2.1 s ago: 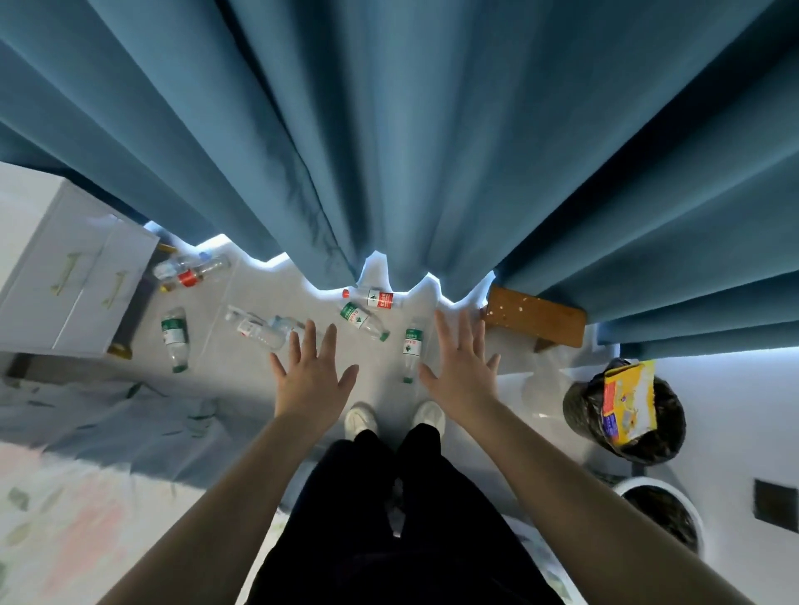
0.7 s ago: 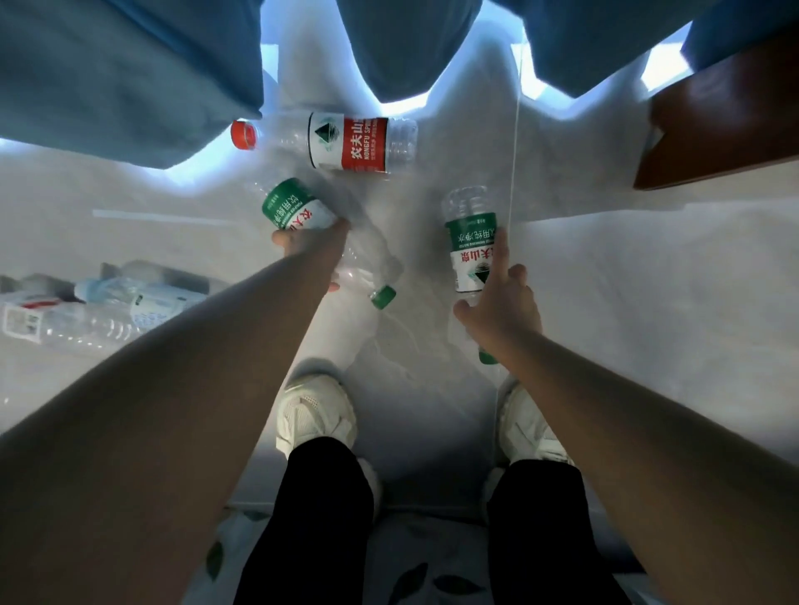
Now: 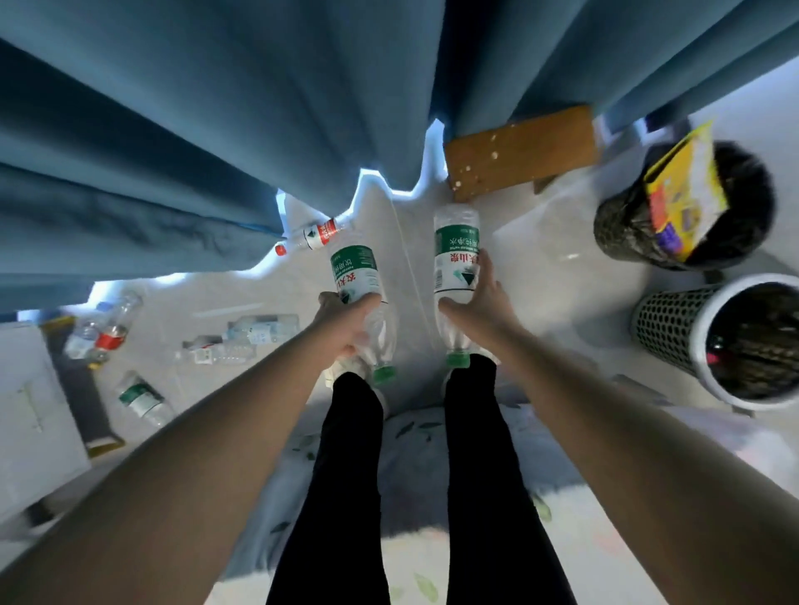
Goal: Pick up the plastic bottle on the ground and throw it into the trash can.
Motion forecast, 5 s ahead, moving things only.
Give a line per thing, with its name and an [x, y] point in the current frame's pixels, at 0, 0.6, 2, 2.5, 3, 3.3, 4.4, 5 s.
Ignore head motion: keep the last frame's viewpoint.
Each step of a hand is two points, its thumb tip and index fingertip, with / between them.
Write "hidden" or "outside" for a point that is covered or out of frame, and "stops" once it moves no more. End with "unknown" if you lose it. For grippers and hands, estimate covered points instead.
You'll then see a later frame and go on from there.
green-label water bottle: [363, 303] [634, 235] outside outside [777, 330] [775, 332] [769, 336] [769, 336]
green-label water bottle: [457, 281] outside outside outside outside outside outside outside
left hand: [379, 292]/[349, 300] [671, 186]/[630, 231] outside/[777, 286] [780, 330]/[774, 309] [745, 331]/[756, 320] [739, 323]/[762, 327] [715, 343]/[742, 346] outside
right hand: [442, 299]/[481, 248] outside outside outside outside outside [771, 359]/[786, 328] outside

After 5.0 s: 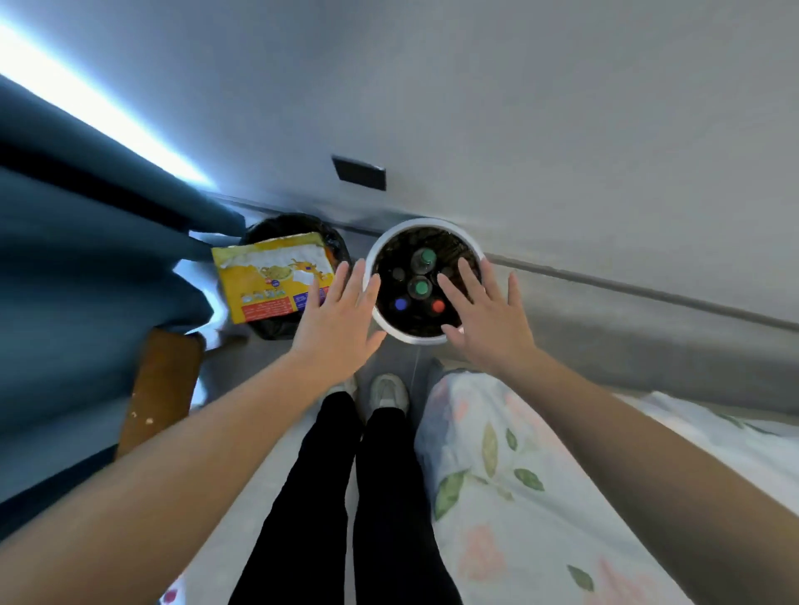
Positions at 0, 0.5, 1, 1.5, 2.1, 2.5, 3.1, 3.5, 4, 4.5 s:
red-capped red-label water bottle: hidden [178, 549] [178, 549] [178, 549] [178, 549] [178, 549] [193, 554] outside outside hidden
left hand: [385, 326]/[374, 269] outside outside outside outside outside outside outside outside unknown
right hand: [442, 321]/[442, 270] outside/[37, 534] outside outside outside outside [193, 585]/[167, 585] outside outside unknown

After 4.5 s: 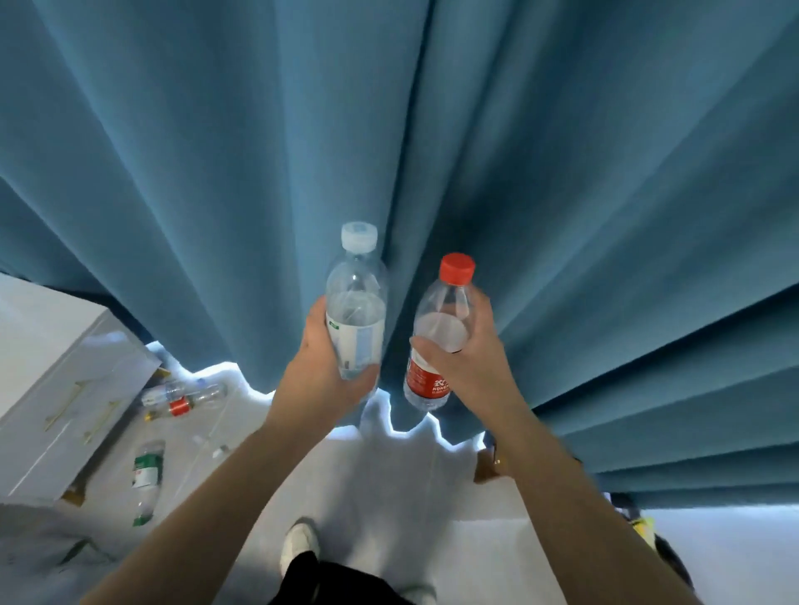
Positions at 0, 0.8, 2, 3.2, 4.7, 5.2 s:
red-capped red-label water bottle: [438, 334] [765, 451] outside outside stops
pale blue water bottle: [356, 309] [651, 376] outside outside outside outside
left hand: [379, 360]/[350, 306] [732, 457]/[709, 371] outside outside outside outside
right hand: [414, 339]/[451, 281] [788, 447]/outside outside outside outside outside

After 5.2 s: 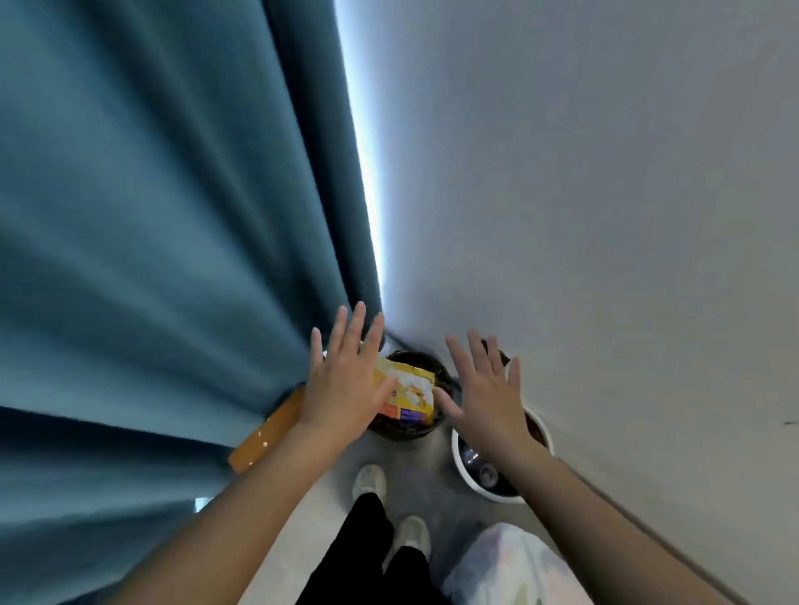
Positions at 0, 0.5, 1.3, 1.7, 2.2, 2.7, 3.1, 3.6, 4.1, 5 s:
left hand: [399, 367]/[377, 305] outside unknown
right hand: [434, 383]/[450, 330] outside outside outside outside outside outside outside outside outside

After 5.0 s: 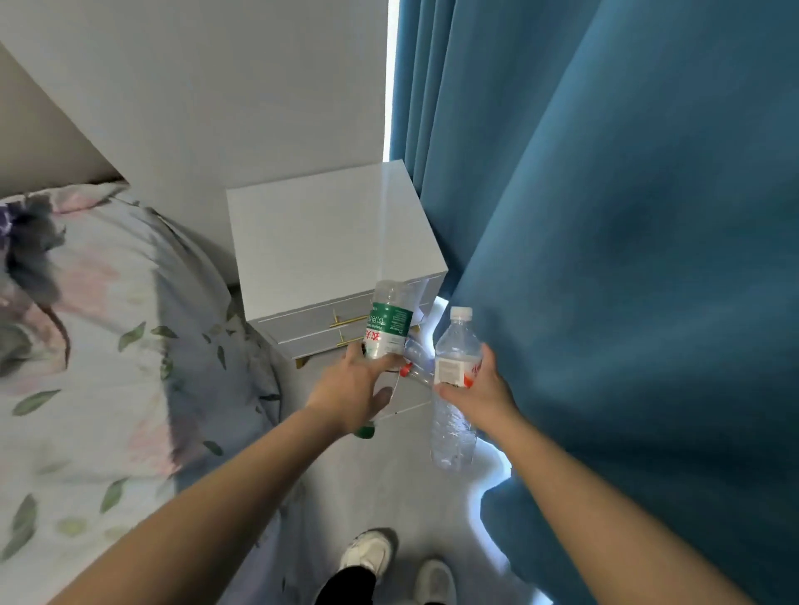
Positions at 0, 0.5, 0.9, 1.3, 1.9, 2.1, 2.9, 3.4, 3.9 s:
green-label water bottle: [385, 349] hidden hidden hidden hidden hidden hidden hidden outside
white-capped clear bottle: [456, 387] outside hidden hidden hidden hidden hidden outside outside
left hand: [391, 389]/[402, 357] outside unknown
right hand: [435, 388]/[475, 342] outside unknown

